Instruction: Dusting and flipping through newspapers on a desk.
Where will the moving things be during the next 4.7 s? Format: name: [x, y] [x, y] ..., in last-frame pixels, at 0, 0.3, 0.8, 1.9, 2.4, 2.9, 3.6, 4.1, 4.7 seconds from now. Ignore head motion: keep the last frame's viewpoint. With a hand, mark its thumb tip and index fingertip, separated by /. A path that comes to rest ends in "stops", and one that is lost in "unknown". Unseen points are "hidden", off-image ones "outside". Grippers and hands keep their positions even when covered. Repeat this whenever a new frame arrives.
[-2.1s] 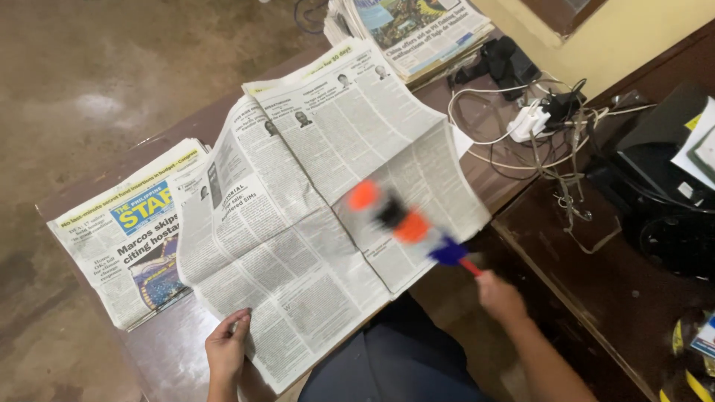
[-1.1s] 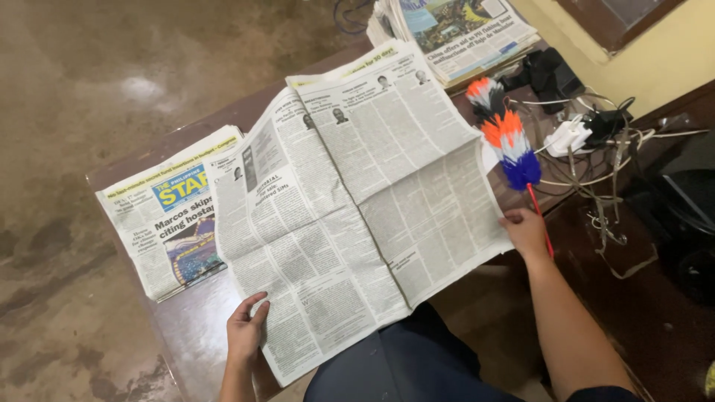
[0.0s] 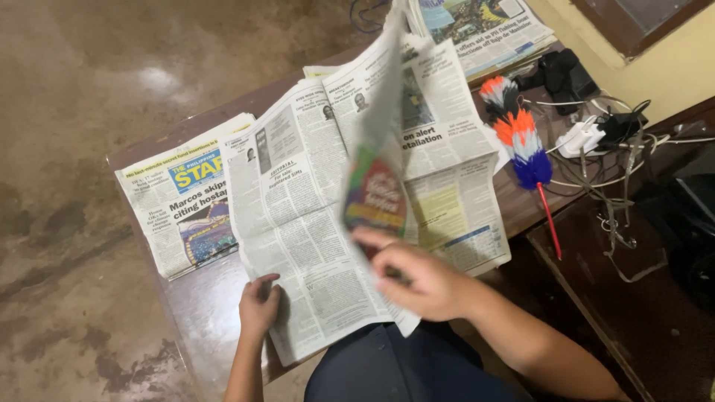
multicolored feather duster with red handle: [528, 156] [528, 156] [528, 156] [528, 156] [528, 156] [528, 156] [528, 156] [525, 156] [311, 194]
open broadsheet newspaper: [357, 199] [373, 191] [377, 187] [365, 189] [367, 189] [369, 189] [371, 198] stops
left hand: [276, 290]/[275, 278] [278, 235]/[277, 229] [303, 204]/[299, 203] [242, 231]/[242, 237] [247, 233]/[244, 239] [244, 236]/[243, 245] [244, 253]/[249, 260] stops
right hand: [379, 283]/[383, 280] [325, 309]/[326, 303] [387, 181]/[386, 163] [389, 183]/[392, 161] [389, 181]/[392, 160] [400, 181]/[410, 158] [522, 220]/[535, 215] [542, 226]/[549, 221] [392, 235]/[386, 224]

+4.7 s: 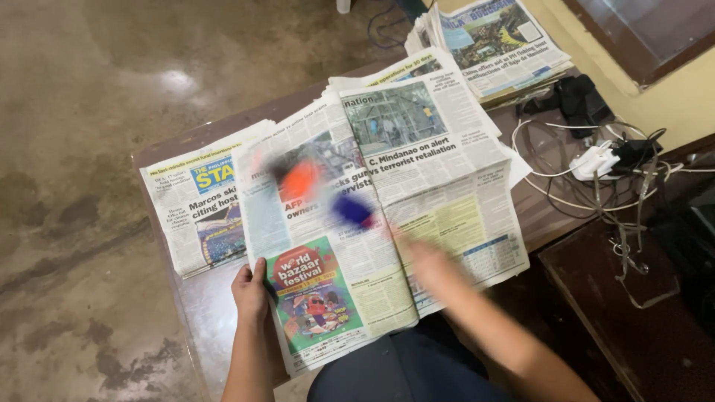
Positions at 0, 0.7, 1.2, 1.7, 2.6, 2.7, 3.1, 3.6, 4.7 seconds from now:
multicolored feather duster with red handle: [333, 199] [375, 210] [494, 155] [530, 238] [545, 175] stops
open broadsheet newspaper: [381, 207] [384, 205] [382, 204] [379, 207] [383, 206] [382, 208] [383, 206] [382, 209] [395, 203]
left hand: [262, 257]/[263, 266] [263, 258]/[264, 269] [258, 257]/[261, 267] [262, 258]/[261, 264] [258, 260]/[262, 261] [257, 261]/[262, 261] [256, 260]/[261, 261] [272, 256]/[251, 252] [319, 233]/[316, 231]
right hand: [408, 244]/[401, 233] [456, 241]/[447, 232] [491, 250]/[486, 255] [518, 315]/[515, 320] [523, 237]/[534, 231] [517, 243]/[529, 238] [528, 250]/[535, 247] [520, 238]/[522, 227] [421, 195]/[425, 177]

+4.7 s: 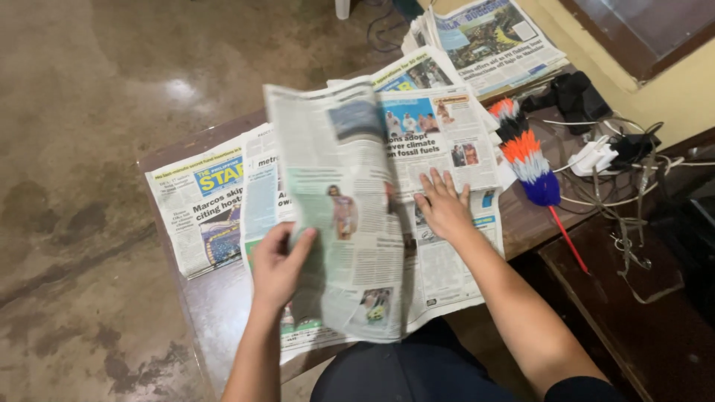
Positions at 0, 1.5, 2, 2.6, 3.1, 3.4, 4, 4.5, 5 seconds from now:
multicolored feather duster with red handle: [534, 174] [534, 174] [534, 174] [534, 174] [534, 174] [525, 184] [352, 187] [444, 161] [428, 263]
open broadsheet newspaper: [391, 203] [372, 202] [385, 205] [381, 205] [375, 208] [378, 207] stops
left hand: [314, 233]/[311, 232] [268, 254]/[253, 266] [269, 246]/[258, 245] [263, 248]/[260, 260] [249, 251]/[253, 261] [252, 252]/[256, 261] [254, 257]/[257, 271] stops
right hand: [418, 196]/[422, 178] [511, 164]/[523, 156] [386, 224]/[388, 198] [375, 225]/[384, 194] [508, 193]/[530, 180] [544, 244]/[547, 244] [413, 248]/[406, 240] [470, 233]/[468, 234] [461, 304]/[458, 305]

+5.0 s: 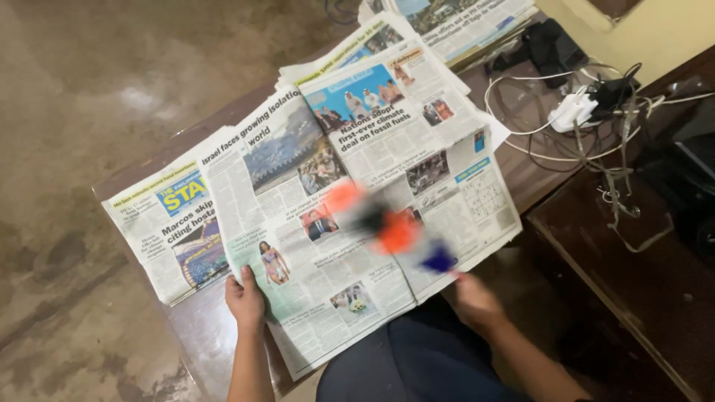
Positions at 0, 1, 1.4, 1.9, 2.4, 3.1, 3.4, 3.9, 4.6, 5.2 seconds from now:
multicolored feather duster with red handle: [421, 247] [514, 137] [514, 137] [514, 137] [514, 137] [514, 137] [514, 137] [514, 137] [514, 137] [503, 145]
open broadsheet newspaper: [368, 194] [363, 198] [365, 198] [361, 196] [369, 189] [378, 188] [374, 192] [369, 191] [362, 195] [357, 206]
left hand: [242, 264]/[247, 277] [242, 265]/[248, 278] [246, 266]/[252, 275] [249, 264]/[255, 273] [260, 256]/[235, 251] [278, 254]/[275, 255] [260, 256]/[261, 259] [239, 264]/[243, 266] [236, 285]/[236, 286] [227, 293]/[231, 292]
right hand: [461, 279]/[458, 280] [500, 202]/[511, 194] [523, 202]/[532, 196] [533, 191]/[522, 180] [318, 292]/[319, 285] [355, 198]/[355, 196] [379, 181]/[381, 163] [377, 184]/[381, 164] [517, 205]/[531, 198] [530, 197]/[534, 195]

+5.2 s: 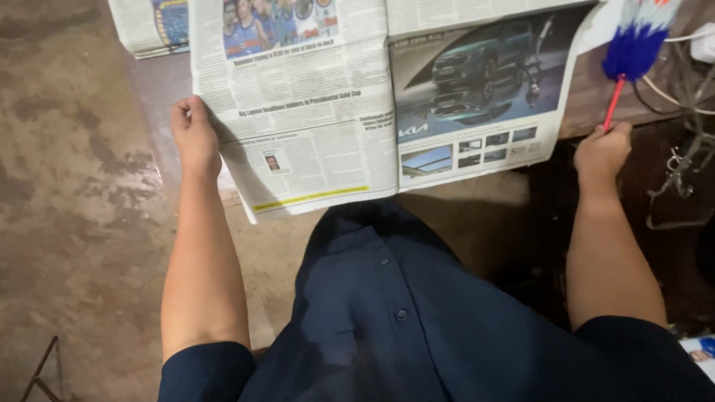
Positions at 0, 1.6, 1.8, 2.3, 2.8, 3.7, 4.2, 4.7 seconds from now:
multicolored feather duster with red handle: [637, 29] [262, 88] [422, 49] [419, 130] [372, 175] [616, 128] [613, 26] [613, 26]
open broadsheet newspaper: [388, 50] [384, 50] [380, 44] [381, 35] [386, 39] [390, 38] [393, 36] [392, 46]
left hand: [194, 100]/[200, 100] [210, 105]/[215, 116] [206, 104]/[211, 115] [206, 98]/[210, 108] [212, 106]/[216, 115] [214, 103]/[220, 113] stops
right hand: [602, 126]/[610, 126] [383, 150]/[374, 134] [461, 147]/[459, 134] [455, 194]/[463, 202] [438, 215]/[448, 217] [564, 202]/[555, 214] [569, 120]/[591, 104] [549, 125]/[558, 128]

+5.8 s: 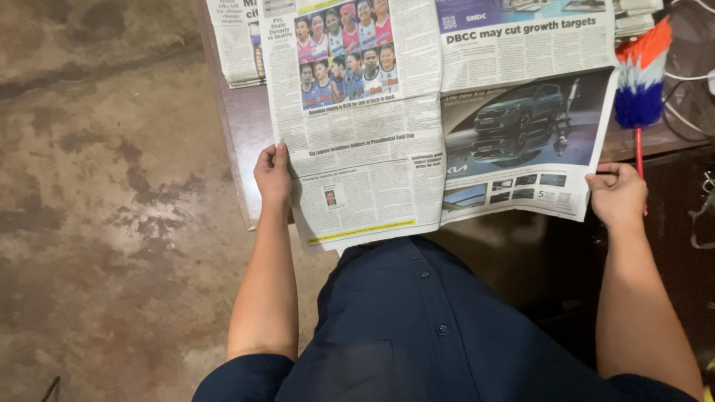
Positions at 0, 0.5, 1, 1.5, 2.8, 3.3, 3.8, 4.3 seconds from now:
open broadsheet newspaper: [440, 94] [442, 97] [442, 97] [441, 98] [434, 111] stops
left hand: [281, 147]/[285, 148] [281, 148]/[286, 148] [282, 149]/[285, 149] [282, 150]/[286, 150] [302, 152]/[298, 150] [279, 151]/[280, 157] [267, 153]/[276, 155] [275, 145]/[280, 152]
right hand: [593, 180]/[599, 171] [605, 173]/[607, 171] [586, 180]/[596, 178] [593, 172]/[600, 173] [322, 221]/[326, 217] [435, 96]/[451, 64] stops

